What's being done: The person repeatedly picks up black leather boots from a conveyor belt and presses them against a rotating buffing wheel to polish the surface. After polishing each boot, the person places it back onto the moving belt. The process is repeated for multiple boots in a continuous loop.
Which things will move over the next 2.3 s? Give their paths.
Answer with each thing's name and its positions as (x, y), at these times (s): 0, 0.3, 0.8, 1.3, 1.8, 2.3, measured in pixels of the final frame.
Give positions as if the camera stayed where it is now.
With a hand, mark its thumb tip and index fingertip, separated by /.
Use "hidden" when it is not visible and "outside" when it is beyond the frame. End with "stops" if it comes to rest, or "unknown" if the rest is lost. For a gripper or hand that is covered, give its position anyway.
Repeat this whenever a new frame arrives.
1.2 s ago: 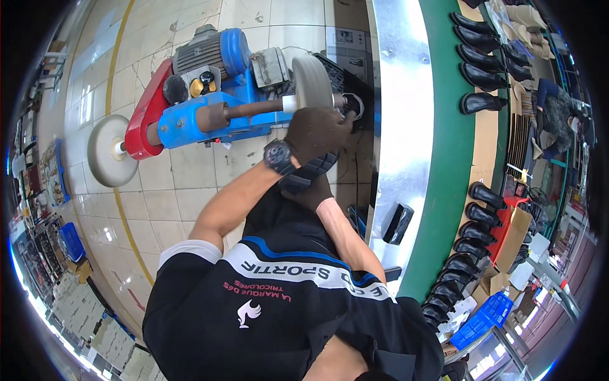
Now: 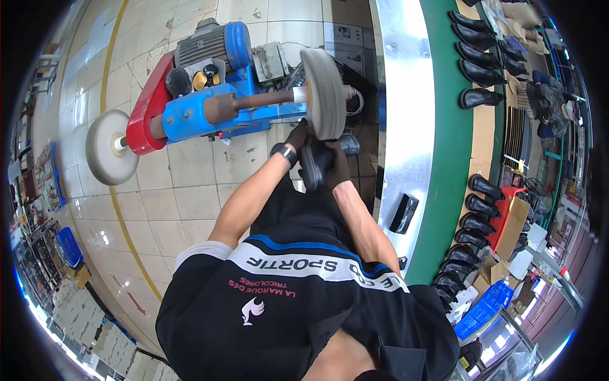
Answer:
black leather boot: (315, 162) (315, 172) (327, 175) (338, 170) (338, 169) (327, 177)
left hand: (307, 119)/(318, 129) (292, 138)/(300, 140) (298, 139)/(317, 145) (308, 124)/(331, 136) (303, 123)/(328, 131) (299, 163)/(307, 152)
right hand: (327, 145)/(317, 143) (318, 170)/(317, 164) (337, 212)/(351, 176) (367, 181)/(350, 174) (358, 184)/(363, 165) (349, 203)/(352, 178)

